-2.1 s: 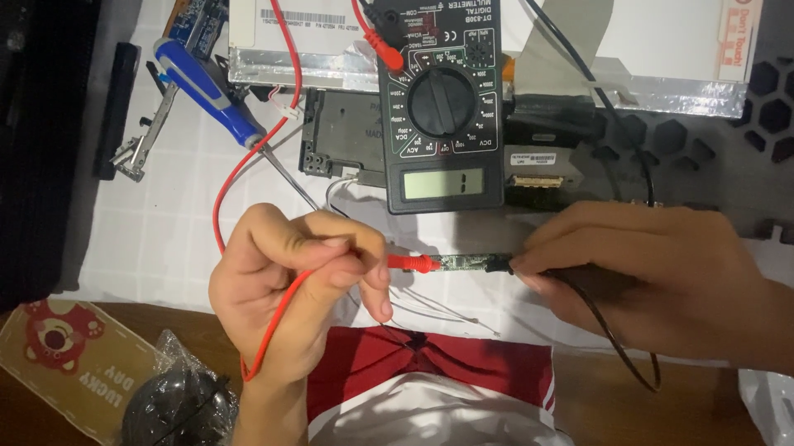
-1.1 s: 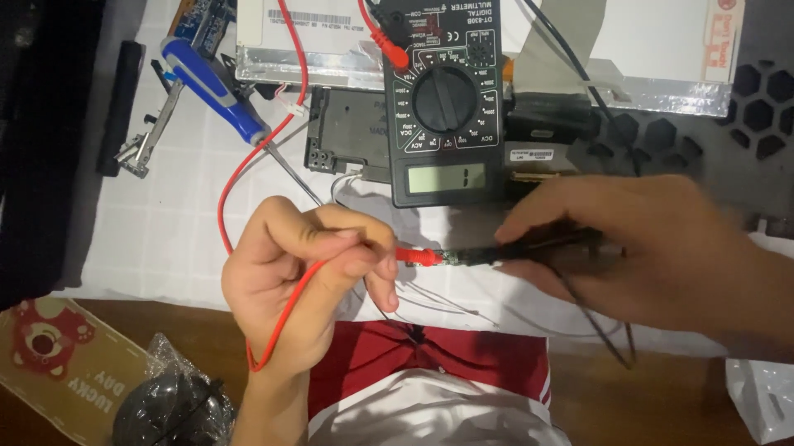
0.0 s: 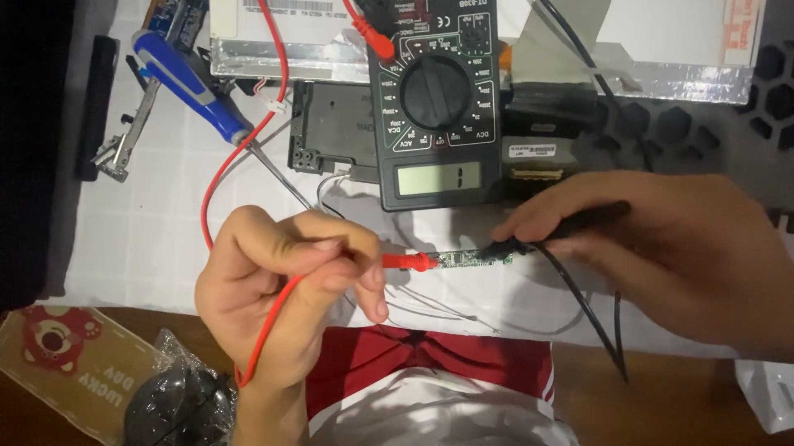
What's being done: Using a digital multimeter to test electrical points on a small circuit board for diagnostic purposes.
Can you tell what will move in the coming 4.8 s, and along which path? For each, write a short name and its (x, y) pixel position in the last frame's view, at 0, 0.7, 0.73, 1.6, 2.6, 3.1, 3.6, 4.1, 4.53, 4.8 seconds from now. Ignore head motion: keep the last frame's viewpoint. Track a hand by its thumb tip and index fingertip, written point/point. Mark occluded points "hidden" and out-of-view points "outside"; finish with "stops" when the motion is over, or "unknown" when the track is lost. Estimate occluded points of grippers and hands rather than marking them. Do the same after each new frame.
red multimeter probe: (395, 261) (394, 260) (394, 260) (357, 273) (317, 235) (365, 246) (381, 258) stops
black multimeter probe: (561, 228) (553, 228) (554, 228) (553, 230) (562, 230) (562, 260) (554, 251) stops
left hand: (347, 261)/(314, 267) (348, 260)/(319, 267) (348, 260)/(319, 267) (319, 258)/(279, 280) (273, 229)/(242, 260) (320, 239)/(286, 245) (340, 249)/(311, 256) stops
right hand: (557, 235)/(526, 236) (545, 235)/(519, 233) (544, 235)/(519, 235) (549, 229)/(526, 232) (552, 250)/(522, 251) (552, 255)/(524, 266) (548, 250)/(521, 259) stops

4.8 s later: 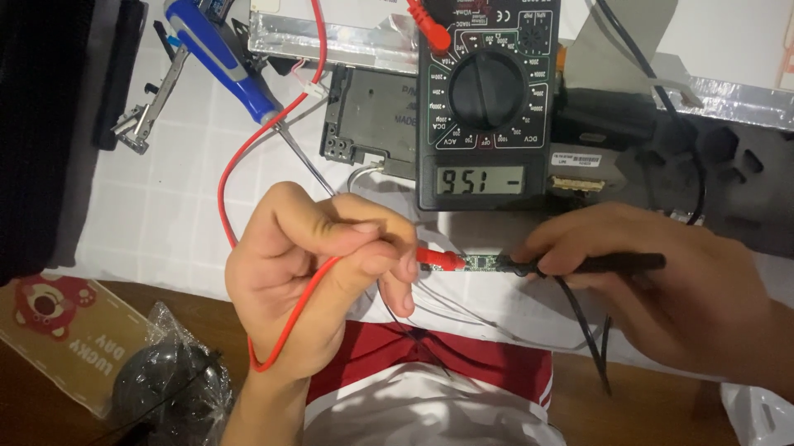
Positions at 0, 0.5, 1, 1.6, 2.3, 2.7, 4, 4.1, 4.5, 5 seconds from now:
red multimeter probe: (426, 256) (425, 254) (416, 260) (416, 266) (414, 264) (390, 248) (394, 241) (397, 241) (412, 246) (449, 264)
left hand: (384, 248)/(352, 254) (388, 247)/(353, 254) (378, 246)/(355, 252) (379, 249)/(347, 267) (377, 238)/(346, 250) (339, 217)/(314, 235) (351, 211)/(322, 235) (351, 211)/(322, 234) (367, 215)/(339, 233) (403, 248)/(374, 259)
right hand: (578, 263)/(545, 266) (582, 264)/(547, 267) (584, 263)/(555, 264) (585, 264)/(555, 266) (582, 264)/(550, 270) (581, 267)/(551, 272) (585, 264)/(543, 273) (585, 265)/(547, 276) (582, 271)/(545, 281) (583, 289)/(541, 283)

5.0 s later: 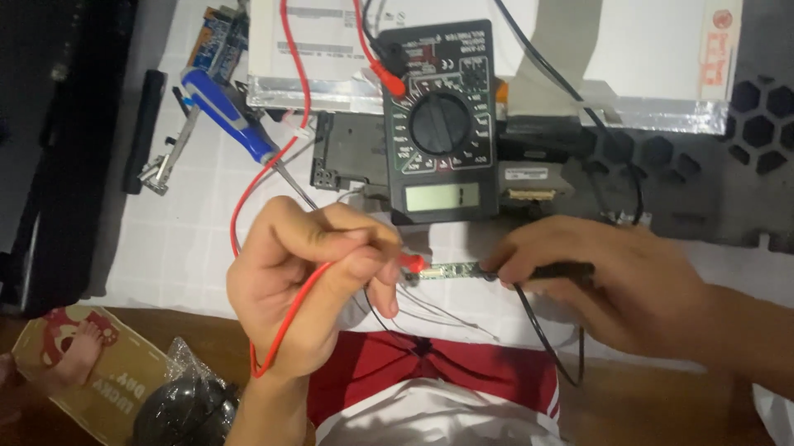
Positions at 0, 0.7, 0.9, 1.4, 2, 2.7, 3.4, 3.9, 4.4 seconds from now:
red multimeter probe: (407, 261) (409, 260) (409, 259) (408, 261) (407, 261) (429, 259) (430, 263) (423, 260) (422, 260)
left hand: (369, 251)/(343, 261) (363, 242)/(339, 260) (363, 241)/(342, 261) (363, 244)/(345, 259) (365, 243)/(346, 257) (406, 248)/(384, 247) (404, 260)/(389, 250) (393, 258)/(375, 256) (397, 259)/(382, 249)

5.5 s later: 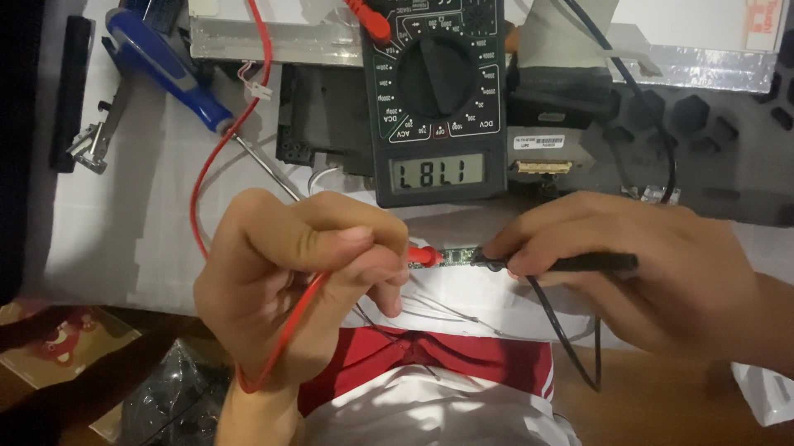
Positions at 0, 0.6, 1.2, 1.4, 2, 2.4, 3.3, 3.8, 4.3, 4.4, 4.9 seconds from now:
left hand: (383, 252)/(368, 235) (385, 251)/(367, 247) (385, 247)/(359, 247) (380, 249)/(355, 247) (378, 252)/(348, 245) (379, 248)/(349, 250) (378, 256)/(346, 252) (376, 262)/(343, 255) (364, 267)/(348, 254) (361, 267)/(344, 255) (378, 268)/(353, 254)

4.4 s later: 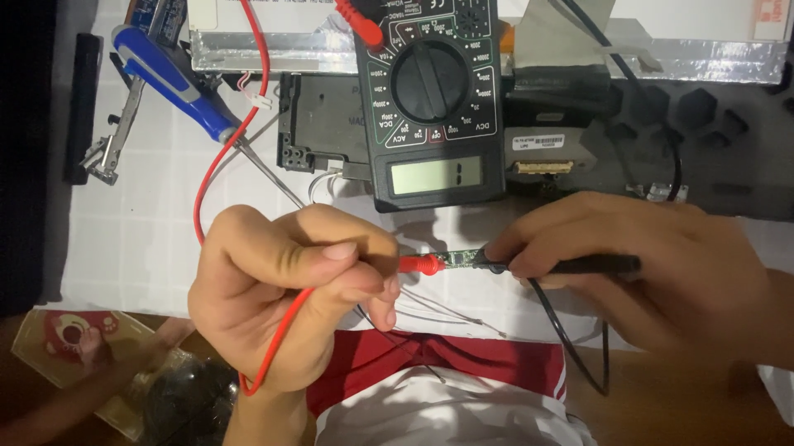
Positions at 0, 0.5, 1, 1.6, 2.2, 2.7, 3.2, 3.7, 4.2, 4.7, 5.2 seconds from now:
black multimeter probe: (561, 266) (562, 266) (562, 266) (562, 266) (562, 266) (563, 265) (562, 265) (561, 265) (617, 228) (590, 257) (570, 245)
small green circuit board: (453, 259) (453, 259) (453, 259) (453, 259) (453, 259) (453, 259) (453, 259) (453, 259) (453, 259) (436, 247) (429, 242)
left hand: (357, 274)/(339, 263) (373, 276)/(347, 263) (377, 276)/(351, 263) (379, 277)/(351, 265) (378, 278)/(354, 262) (384, 289)/(359, 270) (384, 286)/(358, 267) (386, 287)/(374, 262) (369, 276)/(344, 263) (373, 286)/(353, 261) (374, 268)/(349, 256)
right hand: (556, 270)/(519, 272) (559, 268)/(519, 272) (554, 271)/(519, 273) (559, 268)/(517, 273) (560, 272)/(516, 271) (561, 267)/(517, 272) (562, 269)/(518, 273) (561, 266)/(517, 270) (607, 237)/(572, 216) (580, 262)/(545, 254) (568, 251)/(537, 240)

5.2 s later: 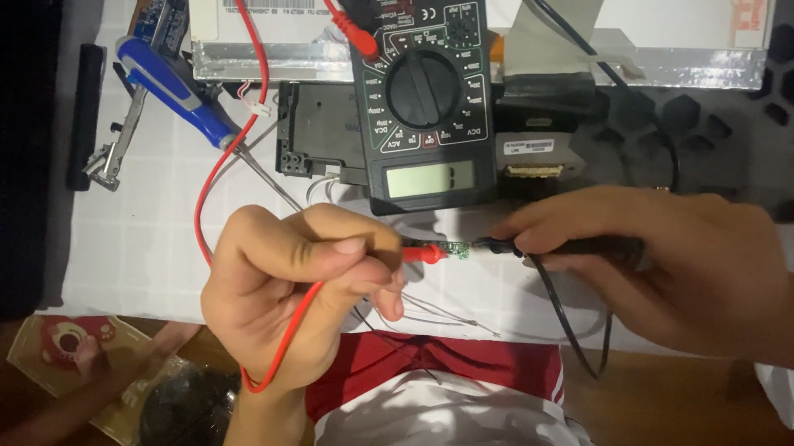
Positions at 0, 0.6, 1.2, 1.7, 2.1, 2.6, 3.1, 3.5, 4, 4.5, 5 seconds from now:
red multimeter probe: (411, 254) (409, 250) (390, 249) (365, 239) (364, 234) (357, 234) (359, 233) (358, 233) (357, 238) (356, 230) (358, 227)
small green circuit board: (424, 244) (428, 240) (422, 239) (405, 243) stops
left hand: (371, 270)/(347, 258) (373, 269)/(351, 252) (342, 260)/(312, 254) (329, 226)/(293, 235) (331, 224)/(293, 234) (319, 217)/(281, 233) (317, 213)/(282, 229) (318, 216)/(285, 231) (316, 214)/(283, 231) (315, 207)/(279, 229) (311, 207)/(276, 227)
right hand: (561, 252)/(530, 243) (567, 251)/(534, 240) (559, 258)/(527, 253) (555, 251)/(526, 258) (555, 254)/(519, 255) stops

